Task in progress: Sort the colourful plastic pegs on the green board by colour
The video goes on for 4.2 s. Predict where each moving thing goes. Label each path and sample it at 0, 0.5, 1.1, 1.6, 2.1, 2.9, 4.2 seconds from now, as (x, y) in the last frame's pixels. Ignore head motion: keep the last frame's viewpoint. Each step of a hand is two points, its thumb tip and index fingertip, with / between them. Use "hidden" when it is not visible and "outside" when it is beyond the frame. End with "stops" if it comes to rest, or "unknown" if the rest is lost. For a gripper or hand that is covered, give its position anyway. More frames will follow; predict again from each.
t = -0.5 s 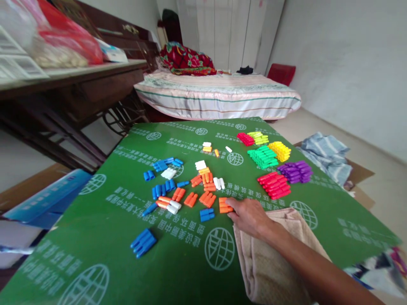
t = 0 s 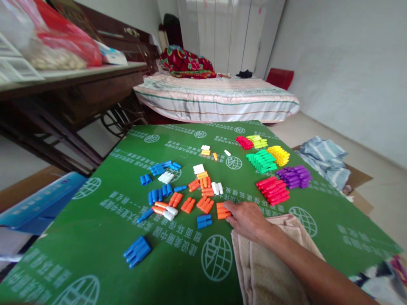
orange four-peg block: (223, 210) (223, 210) (223, 210) (223, 210) (223, 210) (223, 201) (230, 175)
right hand: (229, 218)/(226, 211) (228, 218)/(224, 213) (233, 215)/(226, 209) (233, 215)/(227, 209) (234, 213)/(228, 207) (234, 208)/(229, 201) (236, 182)/(234, 179)

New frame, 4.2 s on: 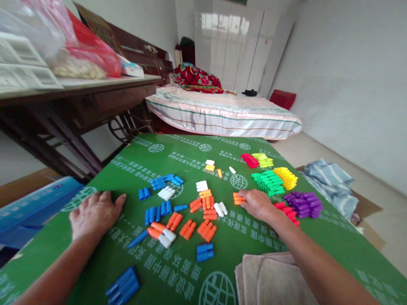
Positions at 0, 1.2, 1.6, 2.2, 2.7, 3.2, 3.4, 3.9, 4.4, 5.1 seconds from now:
orange four-peg block: (239, 198) (249, 192) (252, 192) stops
orange peg bunch: (208, 202) (208, 202) (208, 202) (208, 202) (208, 202) (208, 202) (206, 203) (213, 187) (245, 183) (246, 184)
right hand: (243, 204)/(241, 199) (252, 198)/(248, 190) (255, 198)/(250, 191) (255, 188)/(251, 181) (246, 187)/(244, 184) (209, 201)/(212, 194) (200, 207)/(207, 193) (212, 193)/(210, 175) (251, 187)/(239, 178) (247, 186)/(243, 186)

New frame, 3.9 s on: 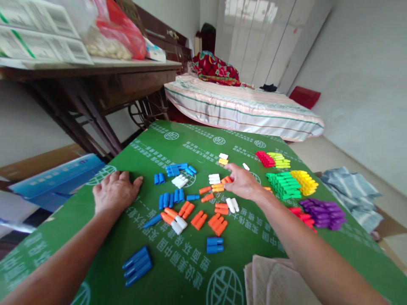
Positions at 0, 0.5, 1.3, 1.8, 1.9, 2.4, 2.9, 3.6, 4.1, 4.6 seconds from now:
orange peg bunch: (227, 180) (259, 181) (260, 182) stops
light orange peg pair: (218, 187) (218, 187) (218, 187) (218, 187) (218, 187) (218, 187) (216, 189) (246, 174) (247, 179) (249, 182)
right hand: (225, 186)/(224, 167) (264, 185)/(251, 175) (259, 184)/(255, 184) (252, 177)/(249, 174) (248, 177)/(244, 174) (226, 186)/(223, 184) (221, 191)/(220, 190) (246, 177)/(245, 174) (249, 182)/(247, 179) (250, 181)/(248, 174)

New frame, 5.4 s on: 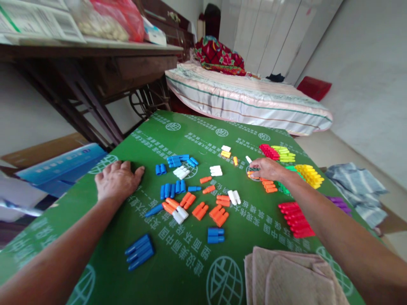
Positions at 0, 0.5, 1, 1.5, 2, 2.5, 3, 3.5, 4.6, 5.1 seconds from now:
yellow-orange peg pair: (226, 154) (226, 154) (223, 157) (247, 172) (253, 175) stops
orange four-peg block: (219, 215) (219, 215) (219, 215) (219, 215) (219, 215) (219, 215) (219, 215) hidden (243, 216) (259, 193)
right hand: (251, 176)/(249, 170) (230, 160)/(229, 157) (228, 160)/(224, 160) (250, 175)/(244, 173) (259, 183)/(252, 179) (254, 183)/(251, 180) (243, 188)/(241, 184) (222, 226)/(216, 228) (253, 221)/(247, 217) (267, 198)/(265, 198)

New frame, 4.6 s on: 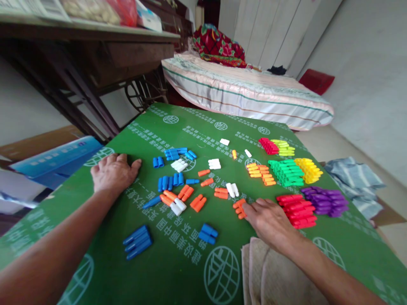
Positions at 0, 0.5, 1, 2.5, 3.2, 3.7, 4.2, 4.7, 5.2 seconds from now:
orange four-peg block: (240, 208) (257, 186) (257, 183) stops
orange peg pair: (221, 193) (221, 193) (221, 193) hidden (247, 210) (265, 174) stops
right hand: (251, 213)/(245, 210) (265, 191)/(263, 191) (265, 188)/(264, 189) (241, 202)/(239, 203) (256, 214)/(246, 214) (275, 179)/(267, 177) (274, 175)/(268, 175) (273, 176)/(270, 174) (243, 159)/(244, 158)

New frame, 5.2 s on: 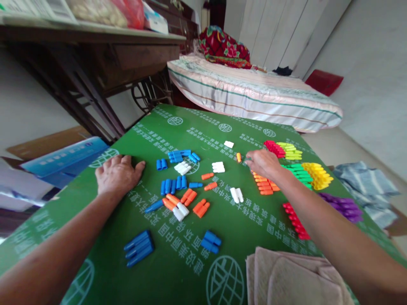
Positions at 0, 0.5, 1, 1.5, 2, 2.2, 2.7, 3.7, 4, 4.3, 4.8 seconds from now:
single light orange peg: (238, 158) (240, 156) (277, 183) stops
orange peg pair: (202, 208) (202, 208) (202, 208) (202, 208) (202, 208) (202, 208) (207, 206) (210, 209) (256, 171) (260, 173) (260, 173)
right hand: (248, 162)/(249, 162) (243, 161)/(245, 161) (281, 184)/(279, 182) (280, 187)/(280, 185) (257, 196)/(259, 197) (221, 211)/(222, 211) (210, 218)/(209, 222) (217, 210)/(216, 209) (257, 176)/(253, 171) (263, 176)/(258, 171) (264, 177)/(258, 171)

